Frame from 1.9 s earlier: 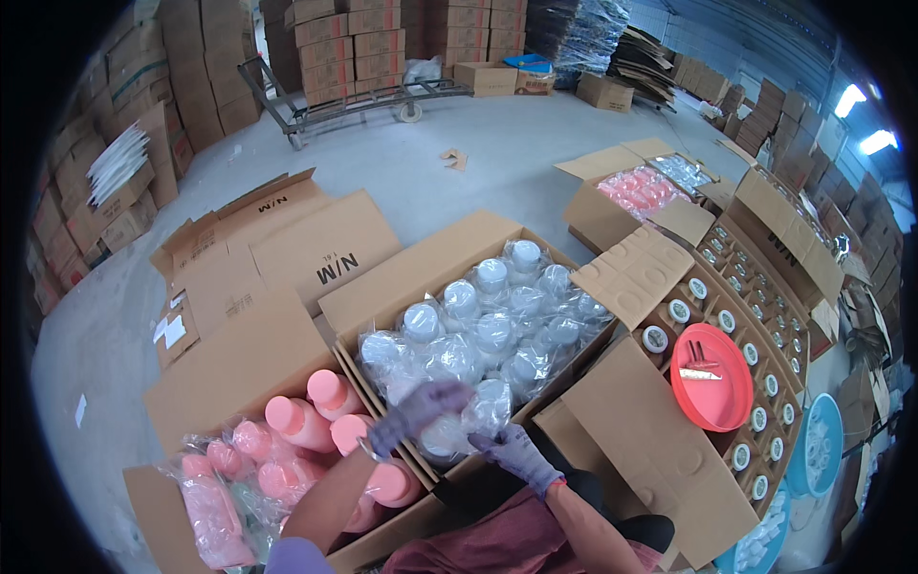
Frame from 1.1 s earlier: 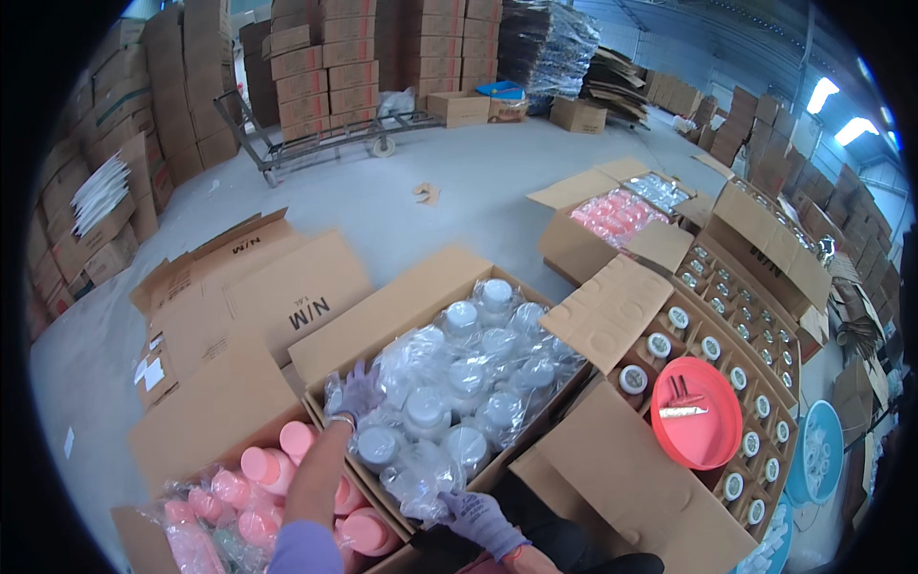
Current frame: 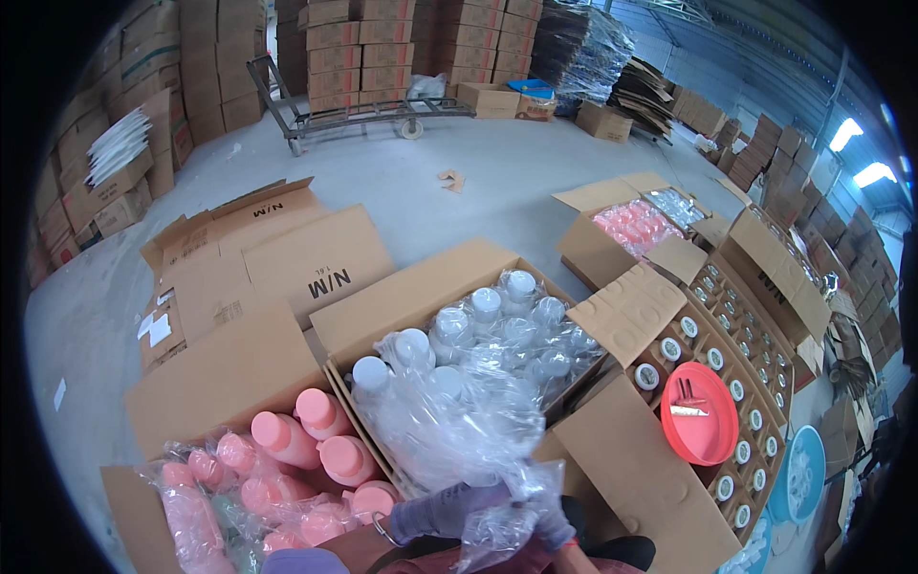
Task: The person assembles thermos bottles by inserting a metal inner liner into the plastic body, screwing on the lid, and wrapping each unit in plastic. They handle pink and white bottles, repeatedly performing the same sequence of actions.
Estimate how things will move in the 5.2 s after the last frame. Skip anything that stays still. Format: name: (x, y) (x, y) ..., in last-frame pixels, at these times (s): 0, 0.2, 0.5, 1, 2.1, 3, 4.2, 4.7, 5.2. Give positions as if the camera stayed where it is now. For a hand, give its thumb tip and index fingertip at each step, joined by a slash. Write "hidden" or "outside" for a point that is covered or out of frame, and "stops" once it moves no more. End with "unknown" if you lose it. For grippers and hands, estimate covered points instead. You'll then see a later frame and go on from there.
white thermos body: hidden (432, 479) (432, 479) (457, 458) (719, 546) outside outside outside outside
pale grey cup cap: hidden (429, 464) (429, 464) (435, 441) hidden (643, 521) (714, 424) stops
white thermos base lid: hidden hidden hidden hidden (771, 568) (605, 566) outside outside (593, 560)
bunch of clear plastic bags: (459, 438) (567, 474) (650, 523) outside stops
left hand: (500, 529)/(519, 496) (493, 518)/(509, 484) (424, 475)/(420, 434) (429, 470)/(440, 406) (688, 472)/(690, 447) (636, 501)/(645, 486) (627, 555)/(636, 548) (631, 559)/(637, 547) (604, 517)/(610, 518)
right hand: (493, 497)/(495, 474) (604, 520)/(622, 495) outside outside outside (639, 520)/(647, 514) outside/(655, 569) (663, 573)/(654, 552) (653, 560)/(644, 546)

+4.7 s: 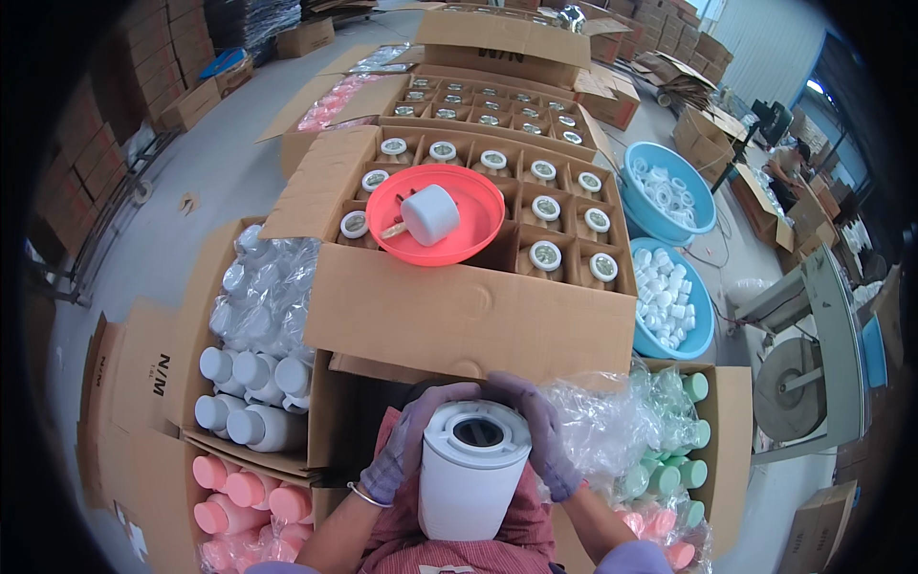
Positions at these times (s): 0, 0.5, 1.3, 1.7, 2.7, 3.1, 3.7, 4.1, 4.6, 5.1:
white thermos body: (469, 491) (458, 486) (447, 507) (466, 496) (466, 500) (461, 502) (478, 485) stops
white thermos base lid: (478, 433) (465, 421) (480, 443) (487, 430) (473, 433) (465, 419) (474, 391) (443, 324) (447, 313) (469, 317)
left hand: (458, 412)/(469, 389) (405, 384)/(429, 375) (474, 413)/(500, 405) (445, 411)/(469, 399) (410, 419)/(432, 387) (416, 423)/(453, 396) (462, 409)/(460, 372) (432, 325)/(435, 320) (450, 329)/(443, 308) (433, 314)/(451, 304)
right hand: (527, 400)/(501, 380) (521, 384)/(502, 374) (474, 503)/(463, 465) (487, 466)/(485, 399) (518, 436)/(515, 393) (503, 442)/(504, 390) (513, 368)/(490, 360) (477, 371)/(505, 310) (456, 344)/(463, 298) (533, 268)/(541, 234)

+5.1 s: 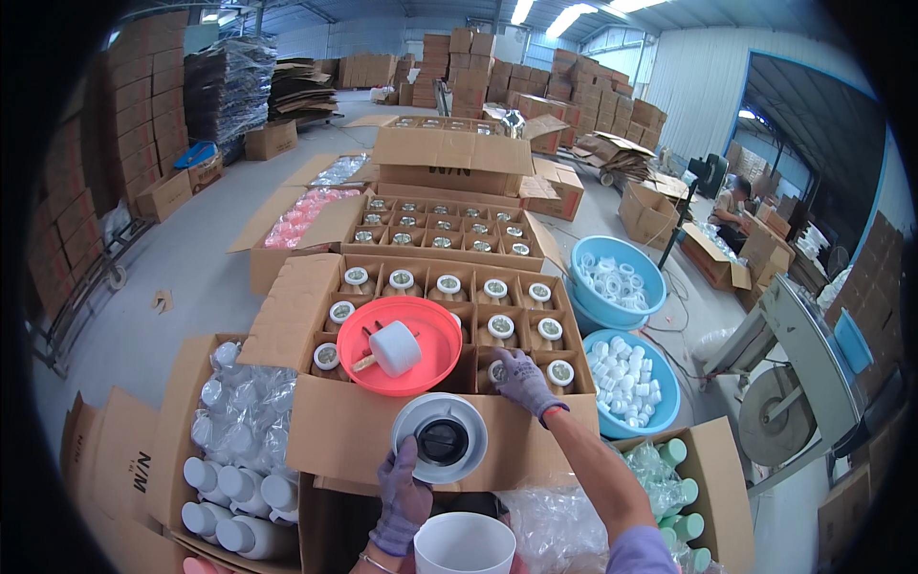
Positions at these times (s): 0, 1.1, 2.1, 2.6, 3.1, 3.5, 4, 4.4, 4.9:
white thermos body: (465, 551) outside outside outside outside outside outside outside outside
white thermos base lid: (439, 438) (351, 521) (444, 539) outside (564, 563) (548, 559) (554, 525) (519, 547) (487, 559)
silver thermos liner: (501, 375) (447, 544) (475, 569) outside hidden hidden hidden hidden hidden
left hand: (406, 441)/(420, 429) (424, 549)/(415, 535) (438, 571)/(442, 543) (470, 546)/(478, 523) outside (425, 565)/(432, 554) (426, 547)/(431, 536) (428, 569)/(440, 555) outside/(422, 569)
right hand: (494, 383)/(497, 350) (464, 555)/(440, 514) (477, 515)/(445, 510) outside (554, 546)/(533, 526) (549, 535)/(520, 506) (537, 509)/(516, 483) (513, 554)/(510, 547) (484, 568)/(488, 555)

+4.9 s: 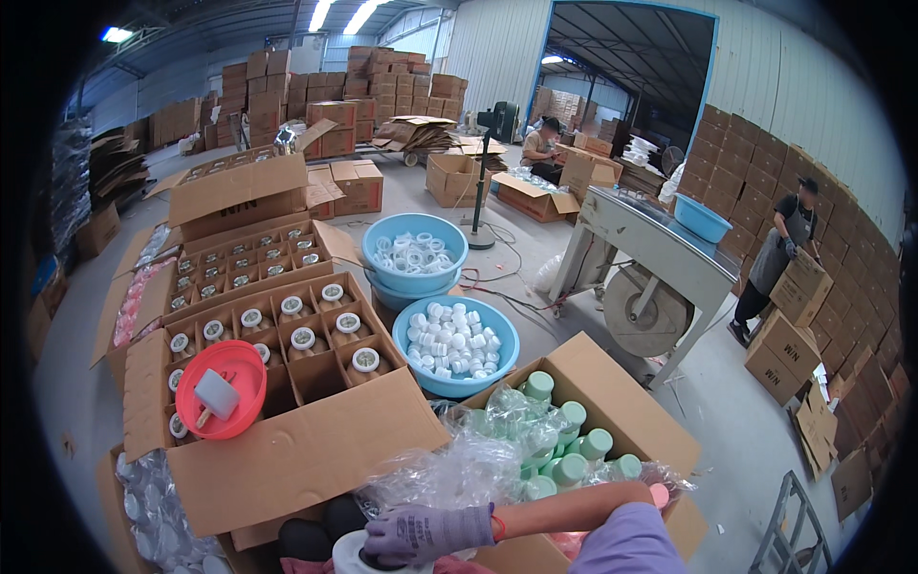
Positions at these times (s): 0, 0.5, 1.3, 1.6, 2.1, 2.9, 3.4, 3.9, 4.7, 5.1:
white thermos body: (376, 565) hidden hidden hidden (277, 528) (197, 536) (211, 531) outside outside outside
pale grey cup cap: (217, 393) (217, 393) (217, 393) (217, 393) (217, 393) (227, 387) (245, 491) (280, 492) (329, 540) (325, 546)
white thermos base lid: (380, 554) hidden hidden hidden (211, 538) (199, 564) outside hidden hidden hidden
small white stopper: hidden hidden hidden (438, 348) (356, 491) (218, 460) hidden hidden hidden hidden
single clear plastic bag: hidden hidden hidden hidden hidden hidden hidden hidden (179, 533) (132, 408)
left hand: outside outside (265, 561)/(276, 545) (261, 550)/(273, 532) outside outside/(230, 568) outside/(239, 567) outside (169, 521)/(174, 523) (72, 417)/(87, 375)
right hand: (382, 563)/(380, 550) outside (418, 375)/(417, 372) (427, 353)/(435, 345) (361, 500)/(350, 471) (218, 398)/(212, 360) (255, 501)/(220, 452) (267, 476)/(258, 481) (310, 518)/(299, 516) (155, 455)/(156, 451)

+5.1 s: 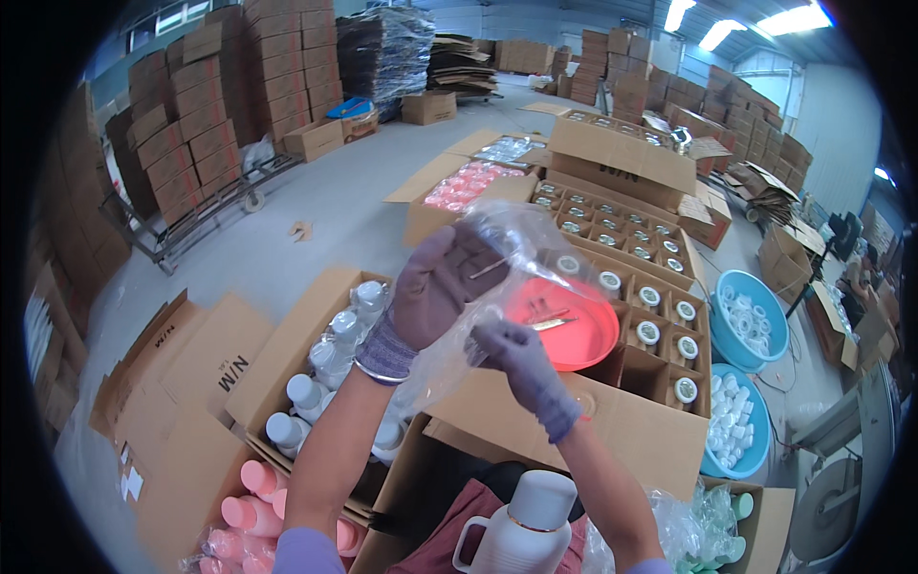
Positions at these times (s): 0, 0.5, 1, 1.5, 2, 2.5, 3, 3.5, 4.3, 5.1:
white thermos body: (519, 548) (519, 548) (519, 548) (513, 567) (390, 573) (261, 542) (278, 542) (278, 542) hidden hidden
pale grey cup cap: (542, 499) (542, 499) (542, 499) (537, 504) (323, 528) (226, 544) (273, 540) stops
single clear plastic bag: (488, 280) (608, 366) (577, 409) (523, 539) (367, 566) (243, 545) (268, 539) (268, 539) hidden hidden
pink thermos body: (264, 521) (264, 521) (264, 521) (264, 521) (264, 521) (264, 521) (264, 508) (235, 506) (551, 522) hidden
pink cup cap: (237, 512) (237, 512) (237, 512) (237, 512) (237, 512) (237, 512) (241, 502) (207, 494) (475, 415) (566, 289)
pink thermos base lid: hidden hidden hidden hidden hidden hidden hidden hidden (591, 463) (567, 483)
left hand: (420, 240)/(475, 223) (574, 450)/(561, 377) (490, 433)/(499, 425) outside outside/(379, 564) (276, 571)/(271, 565) (236, 493)/(235, 496) (227, 506)/(197, 477) (445, 395)/(478, 410) (532, 482)/(547, 483)
right hand: (483, 334)/(476, 328) (604, 436)/(651, 397) (590, 479)/(590, 467) outside outside (393, 573)/(384, 561) (425, 562)/(414, 549) (396, 556)/(385, 536) (614, 492)/(617, 485) (551, 540)/(557, 529)

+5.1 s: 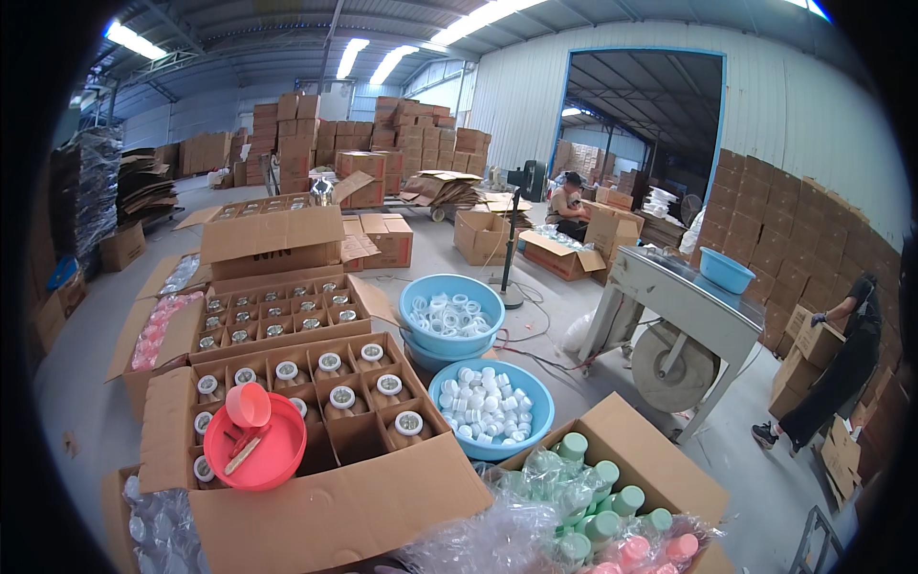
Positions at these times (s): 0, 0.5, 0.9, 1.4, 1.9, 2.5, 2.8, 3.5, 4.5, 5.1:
pink thermos base lid: (365, 571) outside outside (343, 563) (290, 532) (310, 498) (290, 483) outside outside outside
silver thermos liner: (409, 426) (409, 426) (409, 426) (409, 426) (409, 426) (388, 408) (363, 478) hidden hidden hidden
left hand: outside outside outside/(330, 570) outside/(329, 552) (281, 539)/(273, 528) (295, 503)/(332, 488) (355, 512)/(334, 478) outside outside outside
right hand: outside outside/(386, 568) outside (355, 518)/(337, 514) (347, 547)/(329, 514) (383, 413)/(380, 370) outside/(352, 549) outside (393, 571)/(374, 573) outside

